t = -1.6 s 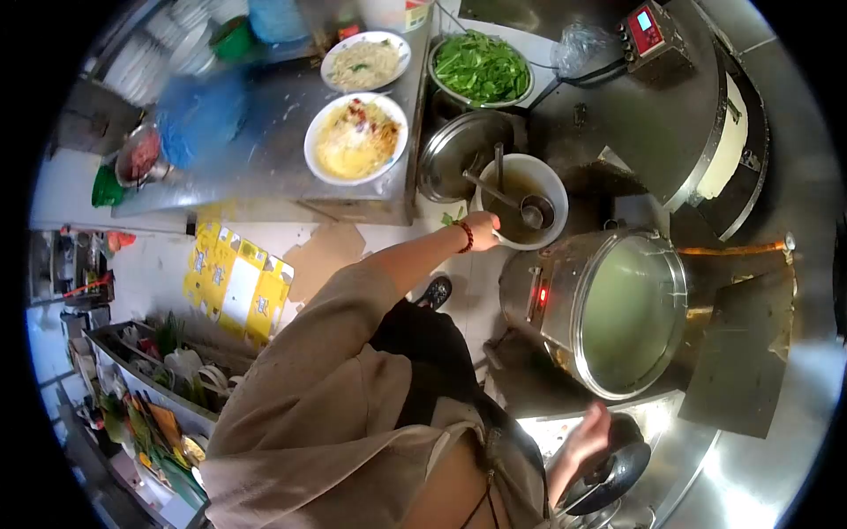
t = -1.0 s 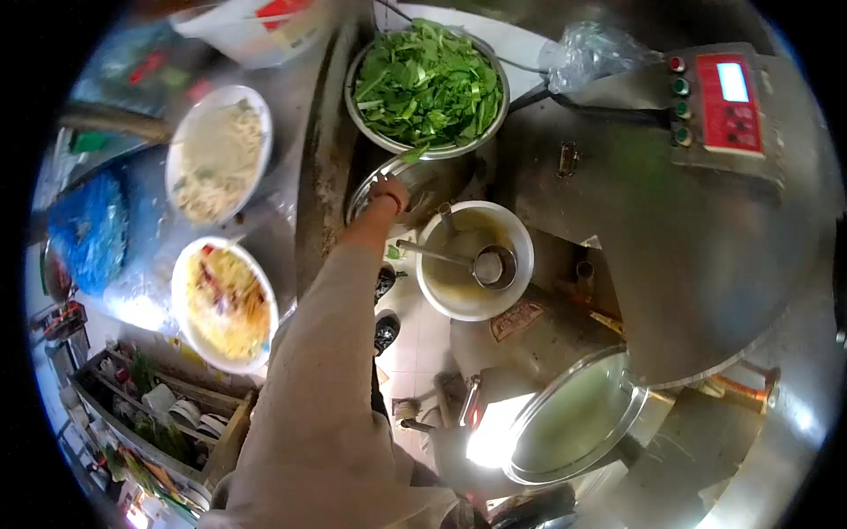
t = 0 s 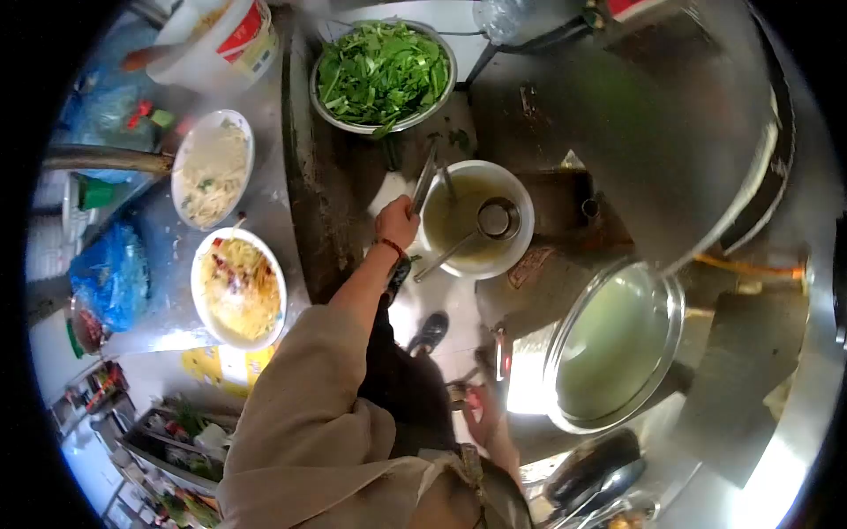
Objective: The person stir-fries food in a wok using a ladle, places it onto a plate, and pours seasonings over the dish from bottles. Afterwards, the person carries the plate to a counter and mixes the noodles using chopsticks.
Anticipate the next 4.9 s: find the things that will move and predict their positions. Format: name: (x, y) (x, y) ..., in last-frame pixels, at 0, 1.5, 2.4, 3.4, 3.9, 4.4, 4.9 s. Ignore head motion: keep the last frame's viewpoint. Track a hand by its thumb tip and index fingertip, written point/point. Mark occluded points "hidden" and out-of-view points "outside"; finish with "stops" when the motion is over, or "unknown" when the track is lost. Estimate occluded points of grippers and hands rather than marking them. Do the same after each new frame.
round steel pot lid: (423, 183) (608, 336) (452, 490) hidden hidden hidden hidden
white plate of yellow shredded food with chilies: (238, 287) (238, 287) (215, 319) (128, 462) (123, 458) (134, 465) (146, 472)
left hand: (414, 217)/(409, 212) (303, 433)/(304, 433) (231, 367)/(228, 338) (144, 468)/(144, 461) (130, 459)/(132, 457) (136, 461)/(140, 460) (143, 461)/(149, 463)
right hand: (467, 405)/(470, 384) (628, 337)/(635, 337) (382, 456)/(389, 437) (109, 444)/(110, 443) (87, 447)/(88, 444) (91, 443)/(89, 443) (122, 515)/(123, 518)

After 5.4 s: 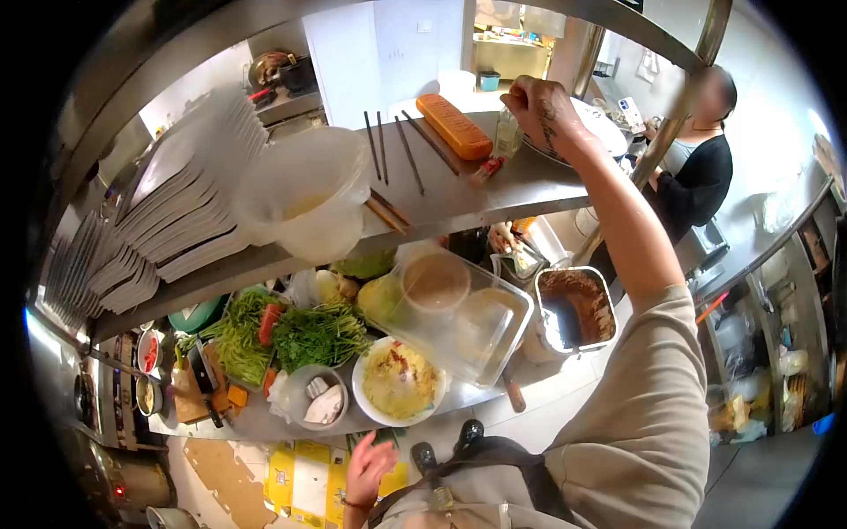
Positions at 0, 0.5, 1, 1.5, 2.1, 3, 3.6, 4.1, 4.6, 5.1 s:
small clear glass bottle: (508, 130) (371, 448) (344, 478) (387, 462) (390, 441) (397, 472) (394, 457) (393, 447) (361, 422) (363, 415)
small yellow bottle cap: (458, 233) (365, 481) hidden hidden hidden (395, 481) (394, 458) (405, 433) (474, 401) (504, 396)
left hand: (385, 459)/(373, 433) (393, 454)/(369, 418) (358, 481)/(338, 461) (401, 476)/(390, 453) (407, 451)/(399, 430) (392, 498)/(394, 471) (390, 485)/(386, 454) (390, 475)/(383, 444) (362, 442)/(354, 418) (365, 433)/(358, 410)
right hand: (507, 98)/(516, 96) (369, 481)/(371, 464) (342, 473)/(364, 463) (388, 449)/(409, 442) (404, 413)/(426, 414) (409, 487)/(401, 468) (403, 457)/(396, 444) (413, 434)/(405, 423) (477, 406)/(474, 389) (505, 401)/(504, 387)

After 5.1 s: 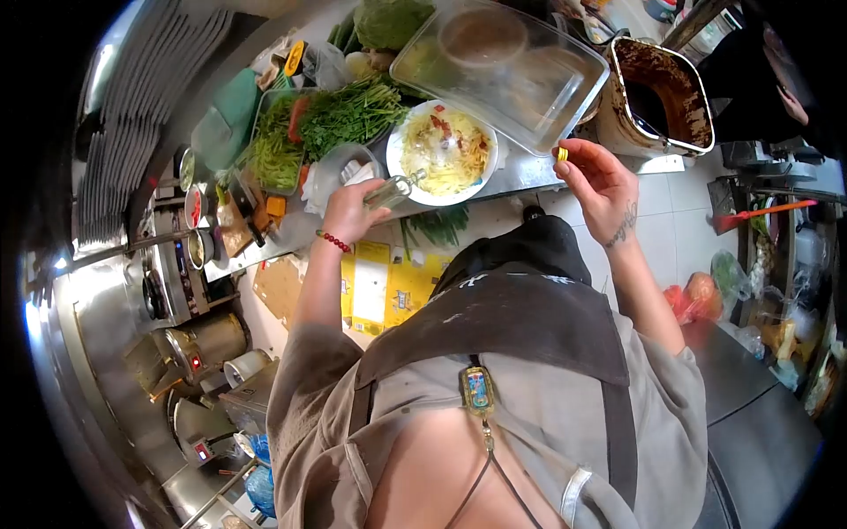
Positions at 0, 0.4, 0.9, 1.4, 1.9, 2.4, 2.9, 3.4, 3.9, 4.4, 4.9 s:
small clear glass bottle: (390, 192) (386, 191) (385, 187) (375, 184) (360, 180) (374, 202) (388, 199) (432, 157) hidden hidden hidden
small yellow bottle cap: (561, 153) (568, 156) (576, 160) (566, 162) (475, 143) (387, 175) (394, 185) (463, 133) hidden hidden hidden
left hand: (387, 212)/(381, 184) (379, 211)/(375, 182) (379, 208)/(373, 178) (370, 205)/(366, 175) (357, 206)/(346, 174) (382, 231)/(373, 189) (396, 234)/(393, 189) (445, 188)/(433, 131) unknown

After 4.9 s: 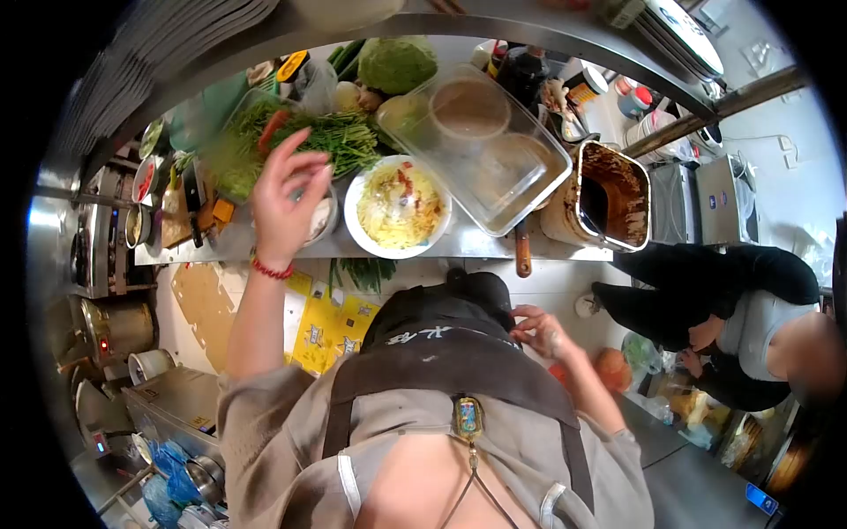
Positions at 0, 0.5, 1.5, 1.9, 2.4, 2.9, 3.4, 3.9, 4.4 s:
dark sauce jug with orange label: hidden hidden hidden (600, 46) (596, 50) (695, 118) (702, 314) (599, 362) (437, 331)
orange jug cap: hidden hidden hidden (592, 32) (601, 32) (703, 97) (681, 186) (582, 365) (292, 322)
left hand: (325, 170)/(310, 134) (319, 224)/(304, 198) (681, 129)/(706, 98) (654, 121)/(670, 93) (654, 114)/(662, 88) (680, 118)/(699, 89) (706, 293)/(712, 290) (582, 380)/(581, 364) (303, 323)/(296, 314)
right hand: (516, 331)/(514, 334) (692, 189)/(689, 183) (682, 96)/(684, 90) (611, 34)/(607, 22) (603, 42)/(601, 36) (698, 111)/(696, 112) (722, 299)/(723, 293) (606, 365)/(605, 350) (449, 311)/(447, 294)

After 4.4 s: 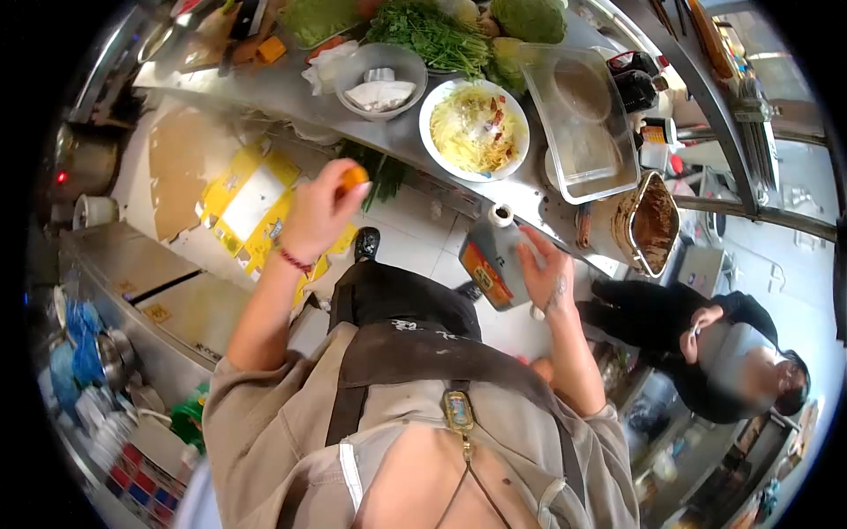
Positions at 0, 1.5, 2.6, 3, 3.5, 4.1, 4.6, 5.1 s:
dark sauce jug with orange label: (499, 262) (496, 246) (498, 242) (489, 283) (551, 338) (615, 364) (707, 272) (797, 227)
orange jug cap: (353, 177) (279, 188) (500, 150) (575, 251) (626, 345) (667, 355) (733, 254) (720, 113)
left hand: (365, 185)/(354, 172) (284, 191)/(281, 185) (510, 171)/(514, 155) (510, 245)/(541, 260) (612, 349)/(625, 337) (690, 366)/(700, 355) (719, 292)/(719, 271) (711, 322)/(706, 312)
right hand: (524, 246)/(526, 229) (479, 175)/(487, 177) (517, 199)/(526, 192) (536, 281)/(545, 262) (610, 369)/(618, 358) (662, 375)/(660, 374) (724, 266)/(720, 264) (709, 119)/(704, 114)

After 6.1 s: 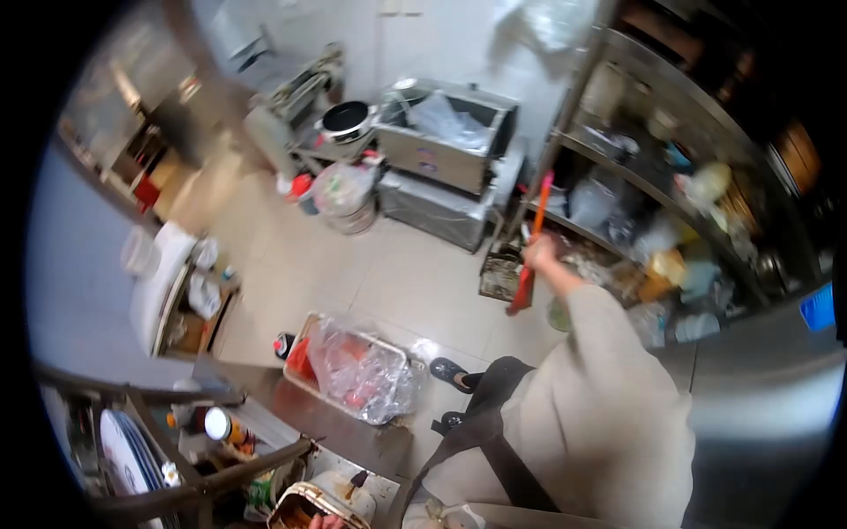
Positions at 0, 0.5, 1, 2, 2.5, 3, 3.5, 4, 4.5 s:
dark sauce jug with orange label: (233, 362) (355, 325) hidden hidden hidden hidden hidden hidden hidden
large translucent jug in plastic wrap: (603, 93) (603, 93) (593, 87) (588, 316) outside outside outside outside outside
small white jug cap: hidden hidden hidden (595, 366) outside outside outside outside outside
left hand: (334, 528)/(316, 516) (495, 402)/(476, 382) (563, 307)/(541, 295) (581, 410)/(592, 386) outside outside outside outside outside
right hand: (530, 243)/(530, 244) (641, 130)/(656, 128) (613, 61)/(615, 58) (634, 310)/(630, 300) outside outside outside outside outside

